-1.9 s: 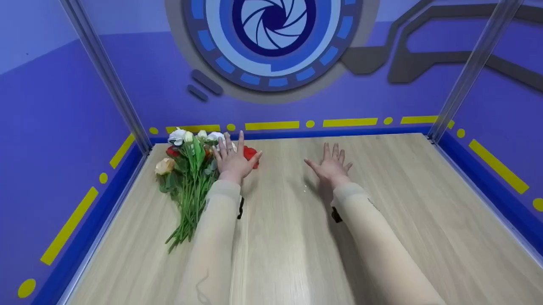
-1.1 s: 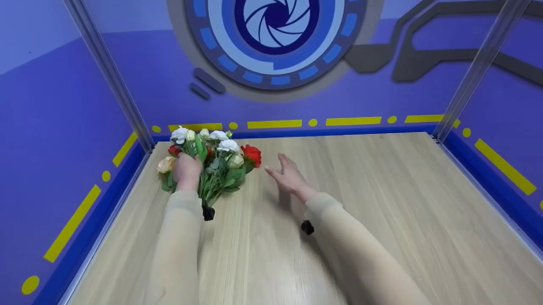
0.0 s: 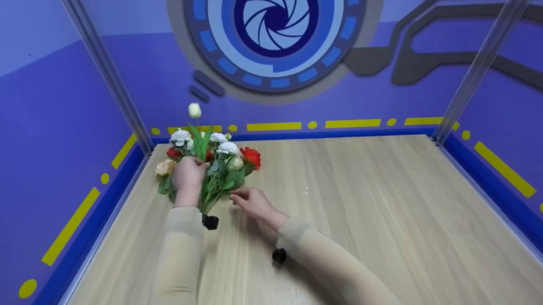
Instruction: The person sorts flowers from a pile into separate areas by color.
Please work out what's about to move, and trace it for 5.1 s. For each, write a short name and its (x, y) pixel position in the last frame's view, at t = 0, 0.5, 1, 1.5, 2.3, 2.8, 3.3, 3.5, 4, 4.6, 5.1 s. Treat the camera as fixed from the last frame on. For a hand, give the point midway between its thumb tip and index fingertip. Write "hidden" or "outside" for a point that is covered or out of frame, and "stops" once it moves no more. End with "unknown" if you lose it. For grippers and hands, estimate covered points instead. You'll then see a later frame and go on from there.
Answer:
white tulip: (203, 157) (241, 158) (276, 153) (351, 150) (419, 161) (427, 171) stops
white tulip: hidden (199, 168) (199, 168) (199, 168) (199, 168) (199, 168) (202, 169) (203, 168) (230, 159) (275, 170) (281, 170)
left hand: (211, 168) (249, 166) (245, 170) (199, 182) (202, 185) (203, 182) (207, 179) (209, 176) (236, 169) (281, 182) (289, 183)
right hand: (234, 197) (248, 192) (286, 192) (357, 180) (421, 187) (437, 199) (437, 195) (437, 190) (382, 175) (305, 192) (291, 202)

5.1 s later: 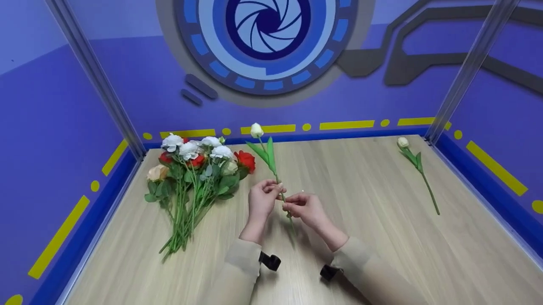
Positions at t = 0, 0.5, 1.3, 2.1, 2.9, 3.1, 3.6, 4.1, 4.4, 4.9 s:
white tulip: (276, 174) (280, 172) (343, 145) (410, 153) (420, 166) (422, 169) stops
white two-bloom flower stem: (193, 170) (193, 170) (193, 170) (193, 170) (196, 169) (196, 168) (195, 165) (199, 155) (213, 145) (246, 145)
left hand: (285, 187) (283, 184) (216, 179) (197, 199) (205, 199) (208, 196) (207, 193) (213, 187) (227, 182) (263, 185)
right hand: (287, 206) (295, 201) (349, 174) (409, 179) unknown

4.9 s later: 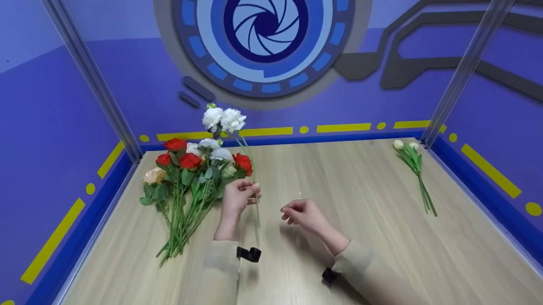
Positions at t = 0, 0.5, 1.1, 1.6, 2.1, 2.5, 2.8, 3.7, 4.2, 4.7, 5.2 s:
white two-bloom flower stem: (243, 147) (267, 154) (278, 155) (314, 140) (354, 144) (377, 156) (380, 159) (382, 164) stops
leafy white two-bloom flower stem: (208, 179) (208, 179) (208, 179) (208, 179) (208, 179) (208, 179) (208, 179) (209, 177) (211, 174) (215, 167) (240, 158)
left hand: (261, 188) (283, 194) (286, 194) (237, 184) (202, 202) (207, 210) (207, 209) (206, 205) (209, 201) (214, 195) (243, 187)
right hand: (287, 212) (280, 219) (289, 217) (319, 199) (358, 197) (381, 205) (385, 208) (399, 210) (400, 209) (393, 198) (361, 186)

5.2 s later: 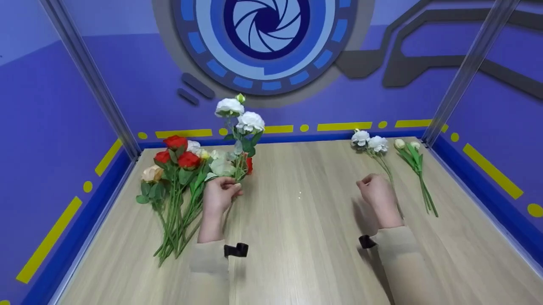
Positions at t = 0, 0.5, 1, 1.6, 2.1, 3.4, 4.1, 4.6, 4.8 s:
leafy white two-bloom flower stem: (239, 157) (262, 162) (272, 166) (291, 158) (327, 146) (375, 168) stops
left hand: (242, 187) (274, 187) (287, 192) (272, 189) unknown
right hand: (362, 186) (301, 206) (287, 220) (301, 208) (331, 193) (384, 210) (385, 212) (385, 207) (385, 202)

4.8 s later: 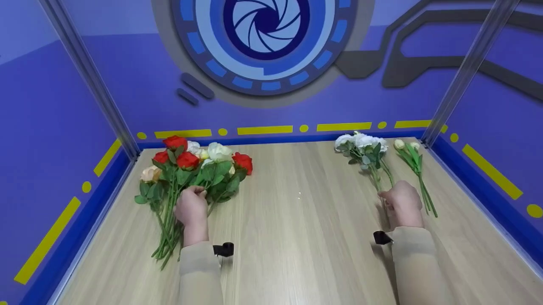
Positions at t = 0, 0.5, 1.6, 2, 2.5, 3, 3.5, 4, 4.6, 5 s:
cream rose: (207, 185) (214, 170) (271, 180) (284, 173) (314, 170) (328, 180) stops
red rose: (218, 195) (218, 195) (218, 195) (218, 195) (218, 195) (218, 195) (222, 197) (226, 194) (233, 186) (252, 184)
left hand: (208, 193) (219, 175) (276, 184) (265, 183) (221, 201) (215, 211) (214, 212) (227, 210) (238, 199) (258, 192)
right hand: (384, 203) (359, 190) (287, 222) (297, 213) (324, 201) (337, 205) (338, 208) (340, 210) (339, 206) (314, 205)

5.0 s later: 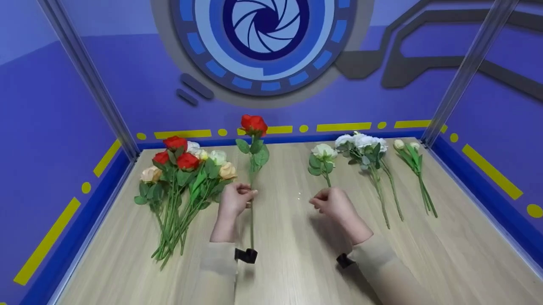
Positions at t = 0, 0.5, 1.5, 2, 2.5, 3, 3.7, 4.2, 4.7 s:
red rose: (252, 185) (277, 186) (295, 184) (290, 189) stops
cream rose: (204, 187) (204, 187) (204, 187) (204, 187) (204, 190) (210, 183) (219, 179) (246, 180) (264, 184)
left hand: (258, 193) (283, 197) (222, 194) (205, 207) (204, 202) (214, 190) (224, 180) (249, 179) (267, 181)
right hand: (314, 205) (283, 223) (300, 215) (298, 215) (297, 217) (297, 218) (298, 216) (286, 214) (277, 218)

